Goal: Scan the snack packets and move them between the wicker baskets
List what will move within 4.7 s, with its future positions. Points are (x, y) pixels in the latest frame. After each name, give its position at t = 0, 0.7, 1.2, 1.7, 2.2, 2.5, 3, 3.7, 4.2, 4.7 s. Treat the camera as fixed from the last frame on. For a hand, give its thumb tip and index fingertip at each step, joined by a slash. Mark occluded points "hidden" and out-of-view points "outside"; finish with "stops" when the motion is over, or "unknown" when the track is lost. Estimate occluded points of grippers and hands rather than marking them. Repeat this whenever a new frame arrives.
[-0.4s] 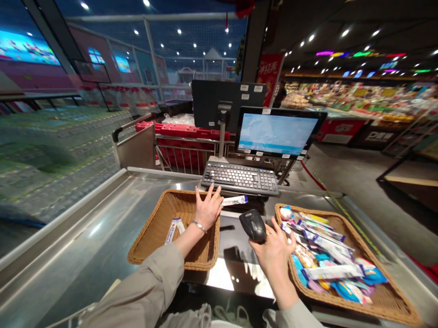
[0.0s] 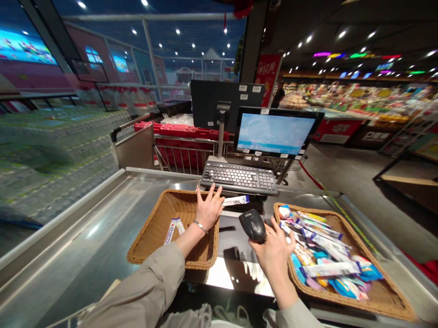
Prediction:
black handheld barcode scanner: (253, 226) (253, 227) (253, 227) (253, 227) (257, 228) (260, 229) (269, 231) (284, 233) (294, 235) (320, 246)
white and purple snack packet: (235, 200) (236, 201) (237, 201) (237, 201) (239, 202) (242, 202) (251, 203) (264, 204) (276, 205) (296, 213)
left hand: (224, 205)/(225, 199) (224, 205)/(226, 200) (225, 205)/(227, 199) (225, 205)/(227, 199) (227, 206)/(229, 200) (230, 206)/(232, 201) (237, 206)/(239, 201) (251, 206)/(253, 200) (262, 207)/(264, 202) (280, 213)/(281, 209)
right hand: (255, 235)/(255, 230) (256, 236)/(256, 231) (256, 237)/(256, 232) (256, 237)/(255, 233) (260, 238)/(259, 231) (263, 239)/(263, 233) (271, 239)/(272, 236) (283, 239)/(285, 232) (292, 240)/(296, 235) (316, 249)/(321, 248)

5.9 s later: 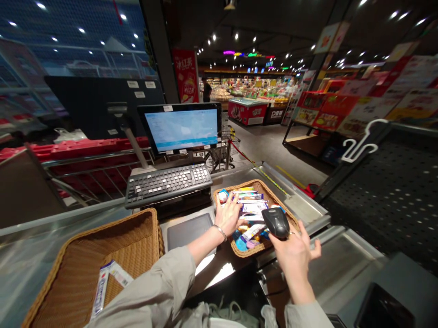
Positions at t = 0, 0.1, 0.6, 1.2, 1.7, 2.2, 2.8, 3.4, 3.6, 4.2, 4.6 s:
black handheld barcode scanner: (276, 222) (273, 222) (254, 214) (218, 214) (203, 216) (201, 219) (203, 219) (204, 219) (204, 219) (205, 223) (203, 227)
white and purple snack packet: (121, 274) (121, 274) (121, 274) (121, 274) (121, 274) (121, 274) (131, 275) (132, 261) (130, 252) (116, 242) (134, 227)
left hand: (245, 218)/(242, 206) (241, 216)/(239, 202) (224, 216)/(220, 199) (167, 224)/(165, 222) (123, 251)/(125, 244) (124, 268)/(125, 272) (130, 270)/(133, 269) (134, 262)/(134, 258) (130, 255)/(133, 249) (118, 246)/(124, 239) (138, 231)/(141, 223)
right hand: (272, 229)/(276, 229) (269, 227)/(273, 228) (250, 220)/(256, 216) (216, 220)/(221, 215) (201, 224)/(206, 219) (198, 227)/(205, 221) (201, 226)/(207, 221) (202, 227)/(207, 222) (202, 227)/(207, 223) (204, 231)/(208, 225) (204, 235)/(206, 228)

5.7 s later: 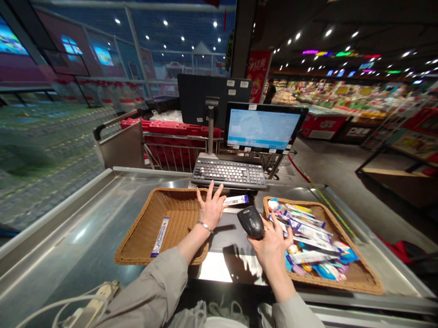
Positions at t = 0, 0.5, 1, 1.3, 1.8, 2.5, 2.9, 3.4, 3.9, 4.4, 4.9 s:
black handheld barcode scanner: (251, 222) (252, 223) (258, 225) (268, 225) (301, 229) (354, 247) (360, 251) (320, 227) (277, 211) (246, 208) (227, 209)
white and purple snack packet: (235, 200) (236, 201) (246, 201) (252, 201) (278, 205) (311, 214) (323, 216) hidden hidden hidden hidden
right hand: (253, 232)/(252, 224) (254, 232)/(253, 226) (259, 233)/(258, 227) (267, 233)/(269, 228) (295, 233)/(298, 235) (347, 249)/(346, 255) (352, 253)/(351, 258) (313, 231)/(317, 236) (272, 217)/(275, 219) (245, 215)/(247, 213) (226, 218)/(228, 215)

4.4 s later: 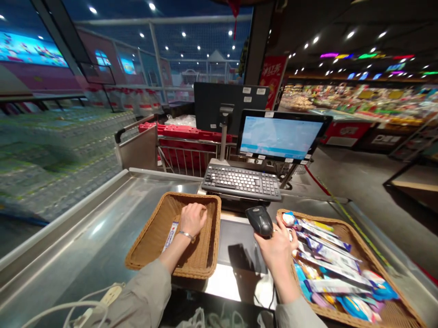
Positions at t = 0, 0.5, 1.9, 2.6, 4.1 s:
black handheld barcode scanner: (259, 221) (238, 221) (237, 224) (242, 226) (248, 226)
white and purple snack packet: (170, 237) hidden (192, 233) (193, 238) (209, 201)
left hand: (204, 211)/(204, 211) (184, 213)/(183, 210) (188, 225)/(183, 218) (192, 229)/(192, 234) (199, 207)/(201, 201)
right hand: (258, 230)/(260, 227) (237, 230)/(240, 227) (235, 232)/(239, 229) (240, 233)/(242, 230) (250, 236)/(249, 230)

